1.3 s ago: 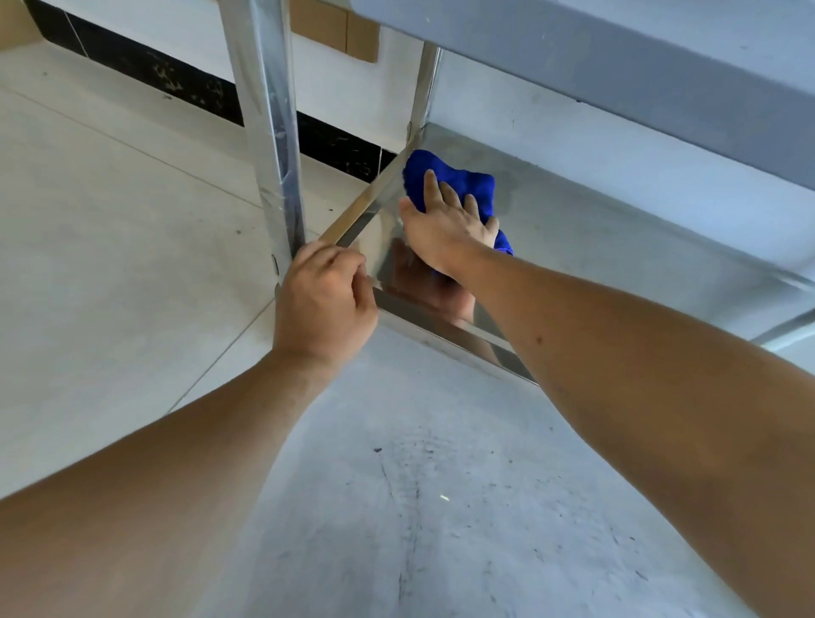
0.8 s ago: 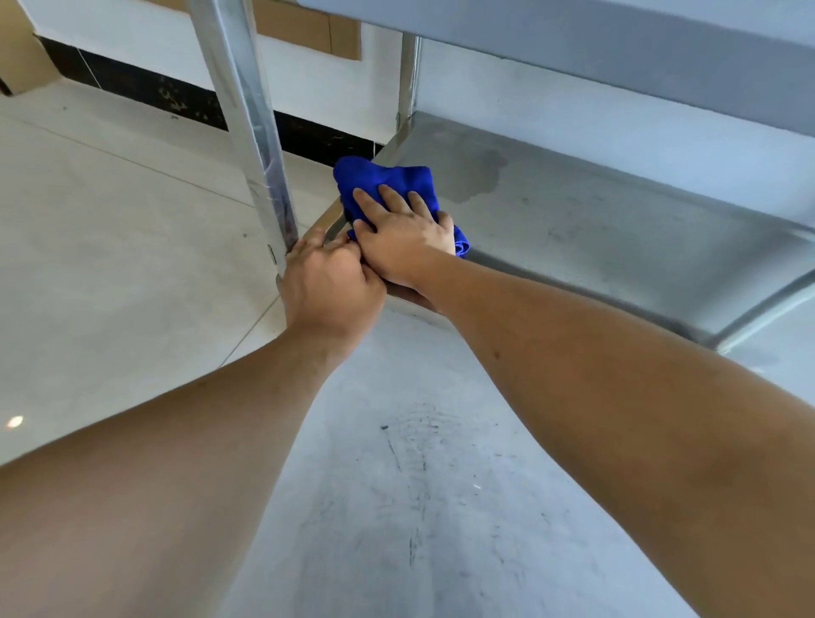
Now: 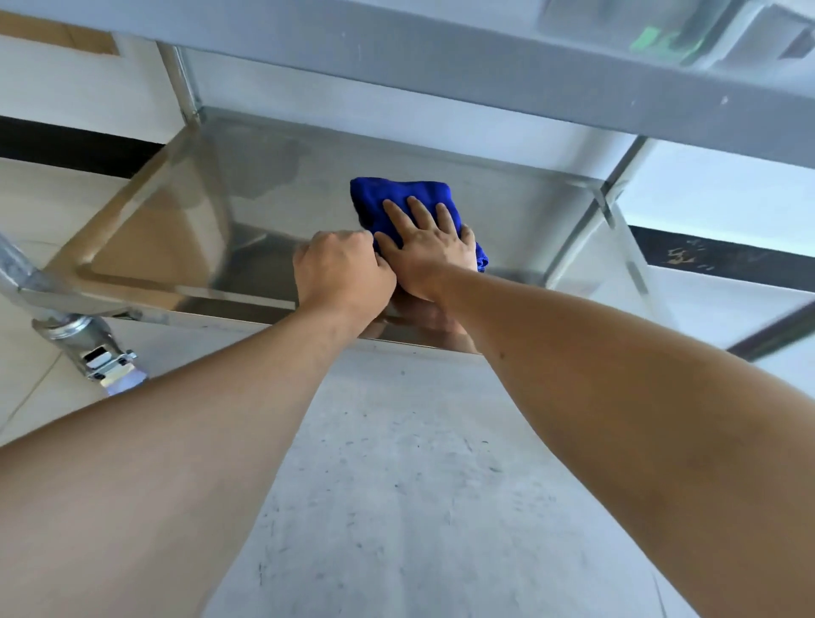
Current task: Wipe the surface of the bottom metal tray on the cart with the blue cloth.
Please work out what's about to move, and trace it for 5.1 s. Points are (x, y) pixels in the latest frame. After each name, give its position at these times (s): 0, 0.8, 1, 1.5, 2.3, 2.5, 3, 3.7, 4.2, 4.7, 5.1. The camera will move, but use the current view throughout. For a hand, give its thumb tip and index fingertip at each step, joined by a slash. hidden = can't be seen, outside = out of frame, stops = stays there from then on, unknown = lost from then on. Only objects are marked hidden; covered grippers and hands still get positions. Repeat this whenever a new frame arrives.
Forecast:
blue cloth: (414, 214) (638, 306) (631, 328) (414, 299) (97, 265) (96, 262) (245, 284) (413, 220) hidden hidden hidden
left hand: (370, 249)/(365, 260) (498, 276)/(474, 277) (497, 274)/(474, 276) (291, 258)/(302, 251) outside outside (112, 326)/(124, 307) (99, 234)/(113, 186) unknown
right hand: (379, 232)/(389, 200) (598, 316)/(618, 284) (588, 329)/(610, 300) (365, 321)/(390, 282) (82, 328)/(43, 268) (110, 325)/(50, 265) (273, 350)/(221, 295) (533, 300)/(414, 194) unknown

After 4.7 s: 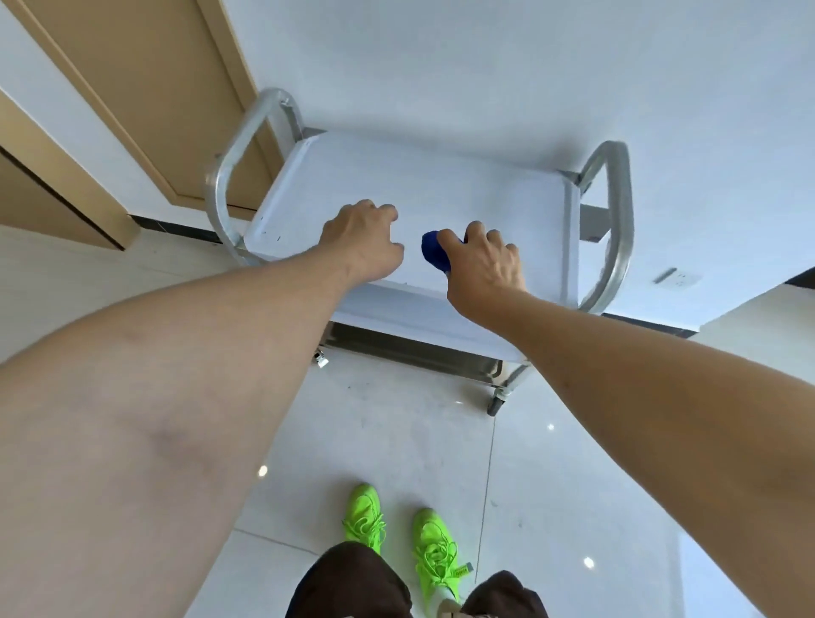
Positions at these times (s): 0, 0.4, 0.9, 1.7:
blue cloth: (439, 251) (553, 129) (695, 79) (624, 193)
left hand: (398, 241)/(391, 209) (470, 100)/(474, 66) (593, 41)/(605, 5) (583, 123)/(579, 108)
right hand: (462, 273)/(449, 241) (573, 158)/(575, 124) (708, 110)/(723, 74) (588, 229)/(602, 217)

